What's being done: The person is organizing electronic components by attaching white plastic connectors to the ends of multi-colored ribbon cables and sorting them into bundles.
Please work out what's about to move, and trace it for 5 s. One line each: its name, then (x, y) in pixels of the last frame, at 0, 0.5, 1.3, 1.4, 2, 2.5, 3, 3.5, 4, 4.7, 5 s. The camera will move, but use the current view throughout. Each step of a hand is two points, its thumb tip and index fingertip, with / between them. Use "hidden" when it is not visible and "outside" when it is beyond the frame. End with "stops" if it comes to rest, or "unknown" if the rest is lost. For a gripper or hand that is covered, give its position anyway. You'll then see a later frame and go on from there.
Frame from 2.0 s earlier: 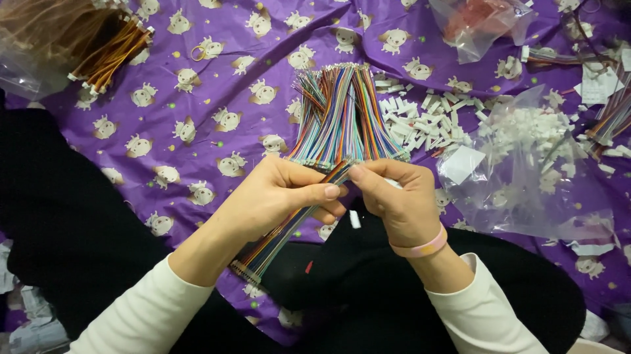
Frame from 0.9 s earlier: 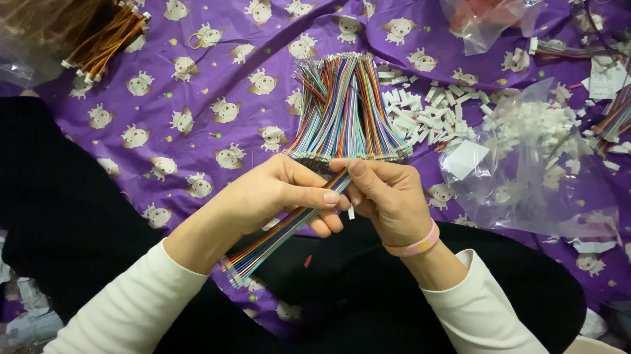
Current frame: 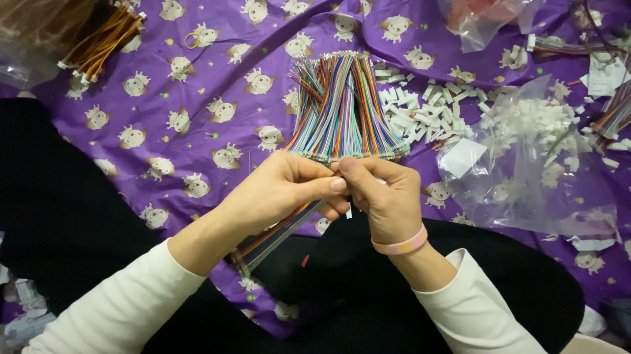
multi-colored ribbon cable: (291, 218) (287, 217) (289, 215) (288, 216) (275, 206) (270, 212) (271, 215) (264, 210) (263, 208) stops
handful of white plastic connectors: (381, 182) hidden hidden hidden (361, 187) (351, 207) (366, 195) (372, 194) (372, 193) stops
left hand: (341, 186)/(348, 190) (334, 179)/(342, 180) (334, 181)/(342, 181) (335, 183)/(342, 184) (319, 181)/(326, 184) (319, 197)/(329, 197) (319, 202)/(328, 203) (311, 206)/(315, 213) (310, 204)/(312, 212) stops
right hand: (348, 157)/(341, 163) (352, 161)/(342, 163) (358, 159)/(344, 168) (355, 159)/(342, 171) (358, 161)/(337, 146) (332, 186)/(321, 169) (334, 190)/(324, 175) (337, 194)/(327, 175) (338, 194)/(329, 175) stops

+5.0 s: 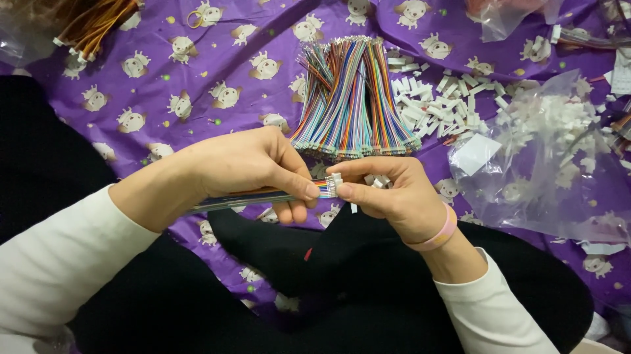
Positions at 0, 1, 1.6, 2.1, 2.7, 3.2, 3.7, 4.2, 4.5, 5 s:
left hand: (313, 197)/(313, 206) (308, 197)/(310, 208) (313, 186)/(315, 198) (311, 184)/(313, 196) (311, 181)/(312, 201) (308, 186)/(312, 205) (301, 184)/(309, 194) (308, 182)/(310, 182) (313, 182)/(312, 186) (310, 179)/(318, 188)
right hand: (342, 192)/(338, 168) (338, 191)/(334, 170) (331, 184)/(331, 166) (332, 184)/(333, 167) (333, 189)/(331, 172) (338, 184)/(334, 169) (326, 197)/(324, 181) (335, 188)/(331, 176) (334, 185)/(332, 172) (332, 181)/(331, 167)

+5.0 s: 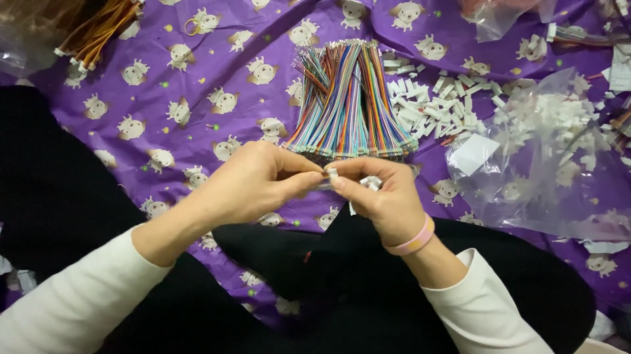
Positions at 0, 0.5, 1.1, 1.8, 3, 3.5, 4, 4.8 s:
multi-colored ribbon cable: (261, 192) (262, 189) (252, 189) (254, 190) (210, 146) stops
multi-colored ribbon cable: hidden hidden hidden hidden (355, 101) (353, 103) (278, 140) (329, 98)
white plastic connector: (332, 177) (335, 179) (329, 181) (332, 176) (221, 98) stops
left hand: (311, 181)/(319, 189) (309, 183)/(315, 199) (313, 187)/(313, 207) (317, 178)/(316, 189) (349, 152)/(344, 148) (354, 142)/(354, 138) (314, 77)/(359, 106) (345, 149)/(342, 173)
right hand: (333, 183)/(332, 169) (333, 183)/(331, 171) (326, 188)/(325, 174) (331, 177)/(331, 165) (360, 139)/(370, 180) (360, 147)/(360, 163) (356, 172)/(346, 159) (340, 171)/(332, 177)

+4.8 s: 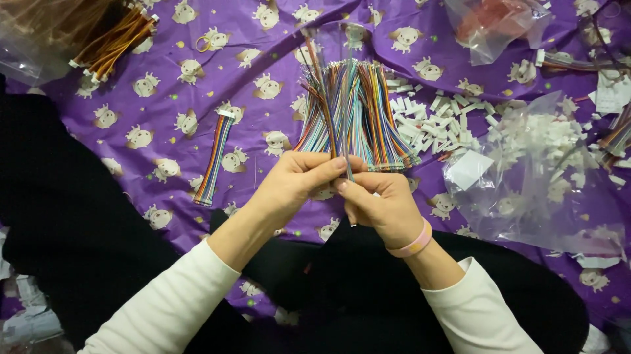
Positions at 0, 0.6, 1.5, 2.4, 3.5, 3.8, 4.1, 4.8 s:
multi-colored ribbon cable: (333, 113) (331, 109) (306, 144) (319, 224) (315, 213) (308, 224) (308, 219) (293, 207)
handful of white plastic connectors: (377, 196) (375, 199) hidden hidden hidden (398, 190) (396, 190) (370, 210)
left hand: (348, 162)/(345, 186) (344, 176)/(347, 178) (310, 110)/(325, 110) (358, 197)/(368, 197) (353, 191)/(364, 190) (352, 197)/(362, 206) (352, 187)/(360, 188) (332, 195)/(341, 196)
right hand: (343, 183)/(335, 188) (343, 187)/(338, 200) (326, 210)/(332, 232) (374, 162)/(369, 185) (373, 151)/(365, 176) (365, 164)/(358, 164) (366, 161)/(355, 165) (356, 177)/(340, 170)

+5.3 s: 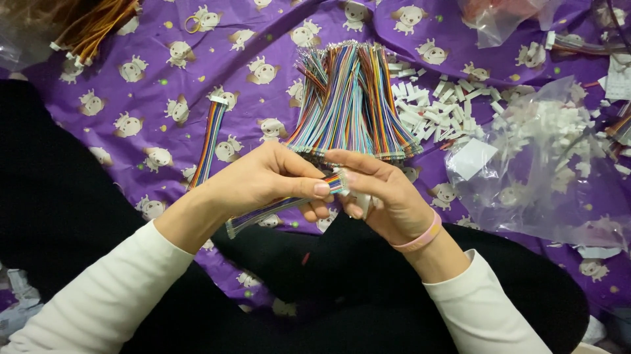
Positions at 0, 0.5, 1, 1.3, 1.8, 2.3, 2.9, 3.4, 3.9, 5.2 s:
multi-colored ribbon cable: (286, 203) (286, 208) (275, 197) (272, 196) (269, 196) (268, 193) (268, 194) (266, 195) (266, 194) (273, 185)
handful of white plastic connectors: (363, 201) (360, 188) (373, 193) (371, 185) (372, 182) (370, 182) (367, 187) (366, 186) (366, 188) (374, 177)
left hand: (325, 191)/(335, 191) (333, 205)/(342, 207) (321, 193)/(322, 198) (320, 191)/(322, 196) (318, 196)/(316, 200) (315, 194)/(314, 199) (314, 197)/(310, 206) (313, 198)/(307, 209) (312, 195)/(310, 208) (316, 172)/(324, 171)
right hand: (348, 177)/(333, 159) (340, 189)/(327, 163) (350, 186)/(342, 164) (347, 186)/(340, 166) (345, 187)/(340, 169) (345, 188)/(341, 170) (341, 191)/(338, 175) (337, 188)/(335, 173) (341, 187)/(337, 174) (344, 176)/(342, 161)

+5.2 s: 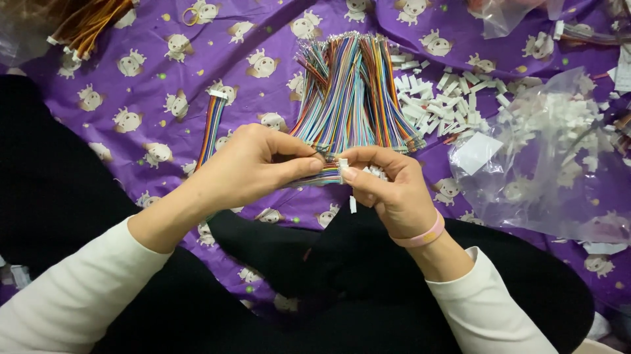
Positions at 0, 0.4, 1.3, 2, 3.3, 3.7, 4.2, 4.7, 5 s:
multi-colored ribbon cable: (271, 182) (266, 186) (262, 204) (263, 192) (266, 180) (263, 181) (261, 182) (262, 174) (262, 182)
handful of white plastic connectors: (374, 173) (370, 176) (367, 177) (370, 175) (373, 175) (367, 179) stops
left hand: (314, 168)/(323, 167) (314, 166)/(324, 173) (309, 186)/(305, 203) (315, 163)/(331, 160) (318, 176)/(326, 182) (318, 179)/(315, 197) (320, 181)/(319, 198) (318, 172)/(316, 177) (319, 175)/(319, 182)
right hand: (343, 172)/(341, 157) (340, 173)/(339, 159) (340, 178)/(336, 163) (343, 174)/(338, 158) (346, 170)/(343, 156) (340, 173)/(338, 162) (333, 181)/(334, 170) (337, 172)/(338, 162) (335, 174)/(336, 167)

